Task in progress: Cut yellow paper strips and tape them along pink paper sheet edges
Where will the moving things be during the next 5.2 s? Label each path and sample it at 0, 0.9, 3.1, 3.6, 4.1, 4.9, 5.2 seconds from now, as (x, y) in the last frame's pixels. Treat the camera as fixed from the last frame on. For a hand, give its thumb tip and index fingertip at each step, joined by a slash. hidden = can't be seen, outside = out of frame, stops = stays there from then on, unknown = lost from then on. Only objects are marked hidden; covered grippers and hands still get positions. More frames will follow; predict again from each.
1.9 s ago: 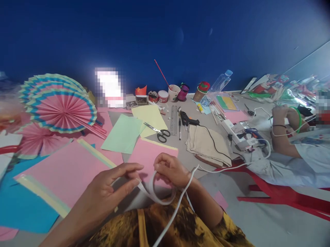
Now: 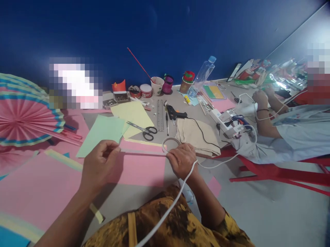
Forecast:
white tape roll: (172, 148) (175, 141) (158, 114) stops
white tape strip: (143, 153) (145, 145) (113, 161) (125, 166) (138, 156) (143, 147) (142, 148)
left hand: (118, 149)/(117, 148) (119, 143)/(120, 142) (79, 159)/(67, 155) (92, 156)/(82, 152) (112, 150)/(108, 148) (120, 142)/(120, 144) (120, 142)/(120, 144)
right hand: (168, 153)/(170, 157) (170, 148)/(169, 149) (146, 160)/(143, 159) (142, 161)/(131, 165) (160, 158)/(160, 159) (165, 154)/(163, 150) (165, 153)/(163, 156)

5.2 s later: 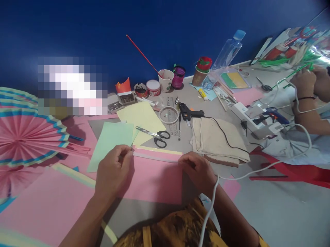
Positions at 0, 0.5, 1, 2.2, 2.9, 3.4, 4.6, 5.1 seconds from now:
white tape strip: (155, 158) (157, 154) (156, 153) (157, 155) (156, 153) (158, 152) stops
left hand: (130, 153)/(130, 153) (131, 149)/(130, 150) (131, 147)/(130, 149) (131, 149)/(136, 147) (130, 148)/(128, 145) (133, 148)/(128, 145) (133, 148)/(130, 148) (134, 146)/(131, 147)
right hand: (181, 162)/(179, 165) (182, 162)/(180, 155) (183, 157)/(182, 149) (181, 160)/(181, 153) (182, 157)/(182, 152) (183, 155)/(184, 151) (185, 157)/(183, 153) (184, 157)/(184, 155)

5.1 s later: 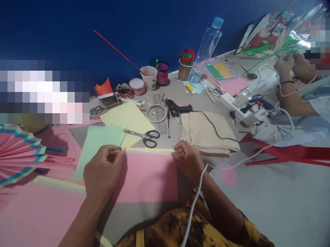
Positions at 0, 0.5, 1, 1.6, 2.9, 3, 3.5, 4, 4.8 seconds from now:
left hand: (121, 151)/(119, 152) (123, 150)/(119, 152) (123, 150)/(120, 151) (124, 150)/(120, 151) (120, 151)/(123, 152) (132, 157)/(135, 155) (139, 161)/(142, 154) (130, 152)/(132, 147) (120, 157)/(129, 153)
right hand: (176, 154)/(176, 152) (176, 155)/(176, 154) (176, 154)/(177, 154) (176, 154)/(177, 154) (180, 151)/(177, 151) (177, 150)/(173, 151) (157, 174)/(154, 159) (182, 152)/(175, 146) (174, 156)/(176, 160)

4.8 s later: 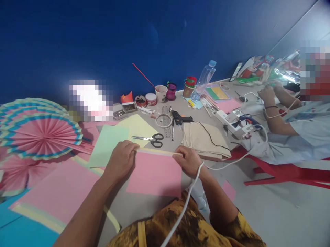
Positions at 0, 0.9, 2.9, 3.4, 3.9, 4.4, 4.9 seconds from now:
white tape strip: (155, 153) (148, 154) (137, 130) (44, 197) (130, 126) (157, 137) (124, 158)
pink sheet with one yellow edge: (155, 174) (152, 181) (135, 161) (58, 205) (130, 158) (155, 163) (127, 189)
pink sheet with two yellow-green edges: (59, 192) (59, 192) (59, 192) hidden hidden (71, 207) outside
left hand: (133, 150)/(139, 149) (121, 148)/(117, 165) unknown
right hand: (175, 155)/(177, 158) (171, 151)/(174, 156) (148, 148)/(147, 152) (96, 174)/(97, 180) (146, 141)/(138, 144) (170, 147)/(168, 146) (154, 150)/(158, 154)

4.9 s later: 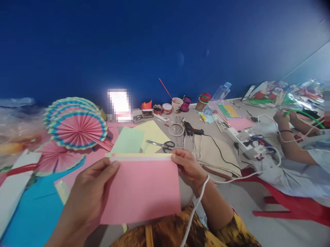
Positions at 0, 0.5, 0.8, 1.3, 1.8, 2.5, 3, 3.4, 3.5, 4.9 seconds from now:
white tape strip: (143, 158) (136, 160) (142, 159) (129, 164) hidden hidden hidden hidden hidden (134, 168)
pink sheet with one yellow edge: (143, 189) (136, 187) (146, 186) (136, 194) (137, 190) (137, 191) (138, 193) (139, 194) (140, 194) (146, 203)
left hand: (123, 162)/(115, 168) (110, 166)/(104, 169) (118, 170)/(113, 171) (130, 167)/(131, 170) (129, 169)/(134, 171) (131, 171)/(136, 174) (132, 170)/(137, 173) (134, 169)/(138, 172) (134, 169)/(139, 172) (138, 170)/(138, 174)
right hand: (171, 155)/(172, 160) (166, 158)/(171, 164) (172, 153)/(176, 162) (135, 165)/(137, 169) (132, 162)/(139, 169) (136, 164)/(140, 170) (137, 164)/(140, 169) (141, 164)/(140, 169) (141, 164)/(140, 170) (140, 167)/(138, 167)

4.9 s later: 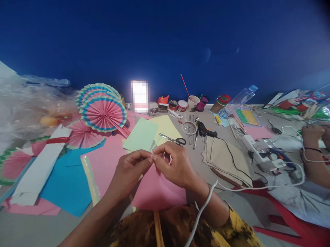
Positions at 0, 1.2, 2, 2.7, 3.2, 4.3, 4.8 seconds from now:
white tape strip: (153, 156) (209, 146) (214, 147) stops
pink sheet with one yellow edge: (159, 189) (151, 172) (166, 182) (168, 178) (167, 181) (170, 182) (170, 182)
thin pale green paper strip: (153, 143) (153, 143) (153, 143) (156, 139) (146, 138) (173, 166) (173, 167)
left hand: (154, 158)/(153, 162) (134, 159)/(128, 158) (150, 155)/(149, 157) (152, 142)/(152, 146) (143, 139)/(143, 143) (167, 165)/(162, 171) (164, 166)/(159, 172)
right hand: (156, 156)/(154, 156) (216, 139)/(211, 138) (181, 160)/(177, 162) (186, 158)/(183, 158) (180, 160)/(176, 162) (185, 162)/(183, 167) (187, 164)/(186, 168)

